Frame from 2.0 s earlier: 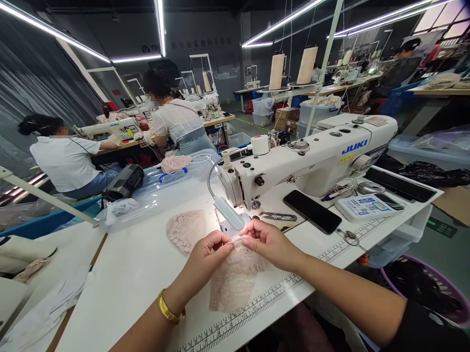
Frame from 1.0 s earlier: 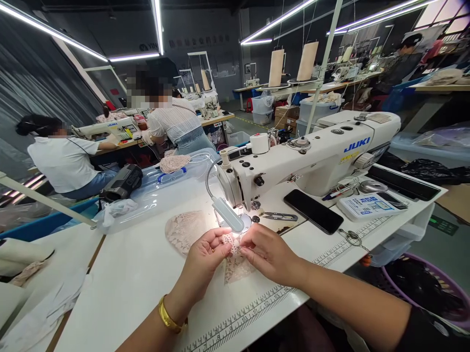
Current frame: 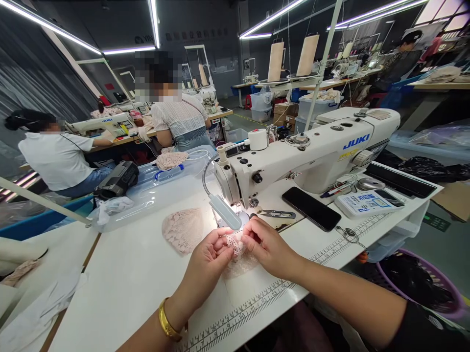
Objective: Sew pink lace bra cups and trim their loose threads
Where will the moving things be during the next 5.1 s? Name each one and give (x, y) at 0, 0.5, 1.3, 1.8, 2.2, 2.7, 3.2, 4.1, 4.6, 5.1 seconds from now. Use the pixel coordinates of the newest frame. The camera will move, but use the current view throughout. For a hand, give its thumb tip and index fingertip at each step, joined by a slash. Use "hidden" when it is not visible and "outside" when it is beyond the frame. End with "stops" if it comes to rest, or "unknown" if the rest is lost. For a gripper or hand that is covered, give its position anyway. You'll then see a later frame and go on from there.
pink lace bra cup: (238, 258) (238, 260) (239, 258) (237, 259) (237, 261) (239, 259) (238, 261) (247, 257) (242, 262) (247, 265)
left hand: (238, 246)/(236, 233) (239, 247)/(236, 233) (238, 244)/(235, 234) (232, 240)/(227, 231) (234, 241)/(229, 232) (235, 241)/(231, 233) (237, 244)/(234, 235) (240, 254)/(238, 245) (225, 235)/(221, 232) (238, 243)/(236, 234)
right hand: (245, 236)/(248, 243) (242, 244)/(245, 248) (244, 239)/(246, 244) (243, 243)/(241, 238) (242, 244)/(240, 245) (245, 238)/(250, 243) (242, 243)/(245, 247) (256, 228)/(257, 237) (243, 249)/(242, 243) (235, 242)/(241, 241)

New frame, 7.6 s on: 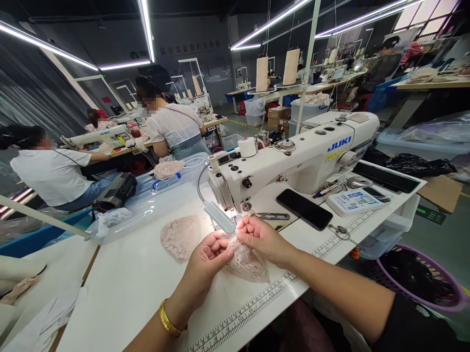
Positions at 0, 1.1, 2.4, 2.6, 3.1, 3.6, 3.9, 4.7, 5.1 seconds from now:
pink lace bra cup: (247, 262) (227, 253) (237, 264) (236, 263) (227, 256) (235, 276) (234, 276) (234, 297) (229, 275)
left hand: (235, 249)/(231, 237) (224, 254)/(226, 236) (229, 251)/(226, 242) (227, 248)/(225, 239) (223, 253)/(222, 237) (223, 253)/(224, 258) (220, 247)/(220, 255) (226, 266)/(232, 257) (231, 238)/(223, 249)
right hand: (236, 235)/(239, 230) (230, 283)/(226, 260) (235, 245)/(239, 251) (239, 241)/(243, 249) (235, 258)/(227, 259) (235, 247)/(241, 251) (236, 244)/(240, 245) (238, 259)/(232, 270) (241, 238)/(240, 235)

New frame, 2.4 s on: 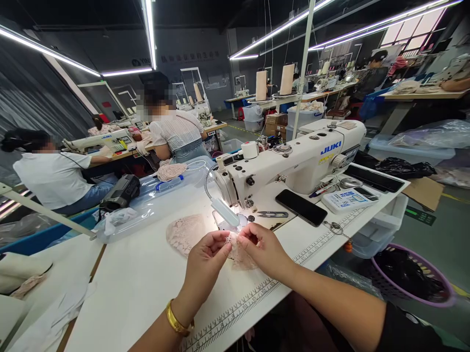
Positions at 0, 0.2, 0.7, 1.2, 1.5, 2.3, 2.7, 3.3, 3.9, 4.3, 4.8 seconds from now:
pink lace bra cup: (241, 254) (240, 253) (232, 247) (241, 263) (240, 263) (239, 282) (233, 266) (238, 263) (236, 260) (236, 259) (231, 260)
left hand: (234, 242)/(231, 236) (232, 240)/(229, 233) (228, 244)/(227, 231) (229, 243)/(230, 249) (226, 238)/(226, 246) (233, 253)/(237, 247) (235, 233)/(227, 243) (237, 243)/(241, 243) (240, 243)/(242, 234) (239, 243)/(237, 245) (232, 226)/(231, 233)
right hand: (240, 238)/(243, 243) (243, 233)/(247, 241) (239, 249)/(233, 250) (241, 236)/(245, 242) (241, 233)/(244, 236) (242, 250)/(237, 259) (243, 233)/(243, 230) (255, 229)/(250, 236) (256, 226)/(248, 233) (255, 227)/(248, 234) (248, 231)/(244, 235)

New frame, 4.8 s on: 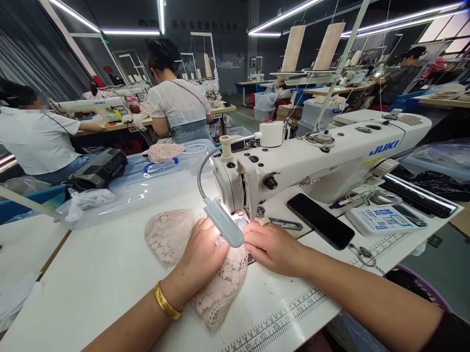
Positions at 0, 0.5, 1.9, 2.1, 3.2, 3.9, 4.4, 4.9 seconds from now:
dark metal thread snips: (286, 224) (286, 224) (255, 238) (251, 239) (249, 244) stops
left hand: (229, 235)/(227, 244) (241, 246)/(235, 242) (240, 242)/(236, 241) (241, 244)/(238, 242) (238, 247)/(237, 248) (242, 251)/(240, 247) (240, 253)/(233, 251) (241, 251)/(234, 249)
right hand: (249, 244)/(243, 249) (243, 243)/(242, 241) (252, 244)/(252, 244) (247, 243)/(249, 243) (249, 242)/(254, 249) (244, 247)/(247, 248) stops

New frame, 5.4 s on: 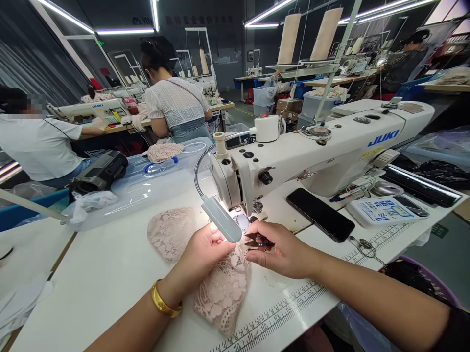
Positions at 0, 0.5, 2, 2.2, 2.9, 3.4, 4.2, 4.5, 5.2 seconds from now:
pink lace bra cup: (222, 286) (223, 290) hidden (234, 293) (232, 283) (234, 286) stops
dark metal thread snips: (259, 242) (254, 247) (253, 247) (260, 231) (262, 234) (256, 245) (262, 232) (264, 237) (260, 241)
right hand: (246, 256)/(249, 247) (243, 251)/(247, 250) (255, 237)/(254, 244) (258, 229)/(258, 233) (250, 239)/(249, 236) (245, 247)/(247, 247) (244, 247)/(248, 234) (251, 242)/(251, 239) (251, 244)/(253, 244)

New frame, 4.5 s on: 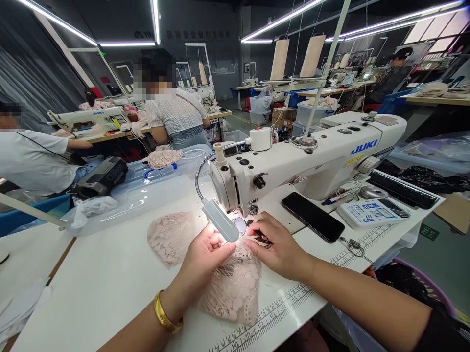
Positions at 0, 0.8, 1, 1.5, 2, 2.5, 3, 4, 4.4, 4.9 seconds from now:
pink lace bra cup: (232, 283) (234, 285) (235, 286) (235, 294) (230, 300) (226, 306) (219, 311) (226, 297) (223, 313) (223, 301)
dark metal thread snips: (260, 238) (257, 242) (253, 240) (254, 248) (258, 246) (258, 252) (258, 249) (259, 231) (268, 252) (251, 229)
left hand: (239, 242)/(234, 234) (240, 247)/(233, 241) (242, 249)/(235, 243) (242, 270)/(238, 258) (246, 271)/(239, 275) (249, 279)/(243, 277) (245, 277)/(238, 276) (248, 257)/(236, 265) (250, 271)/(240, 279) (244, 256)/(236, 270)
right hand: (248, 243)/(249, 240) (248, 245)/(251, 245) (241, 247)/(238, 239) (240, 249)/(251, 259) (244, 247)/(253, 257) (245, 253)/(254, 263) (246, 249)/(254, 259) (248, 242)/(251, 240) (254, 272)/(263, 272) (252, 234)/(254, 242)

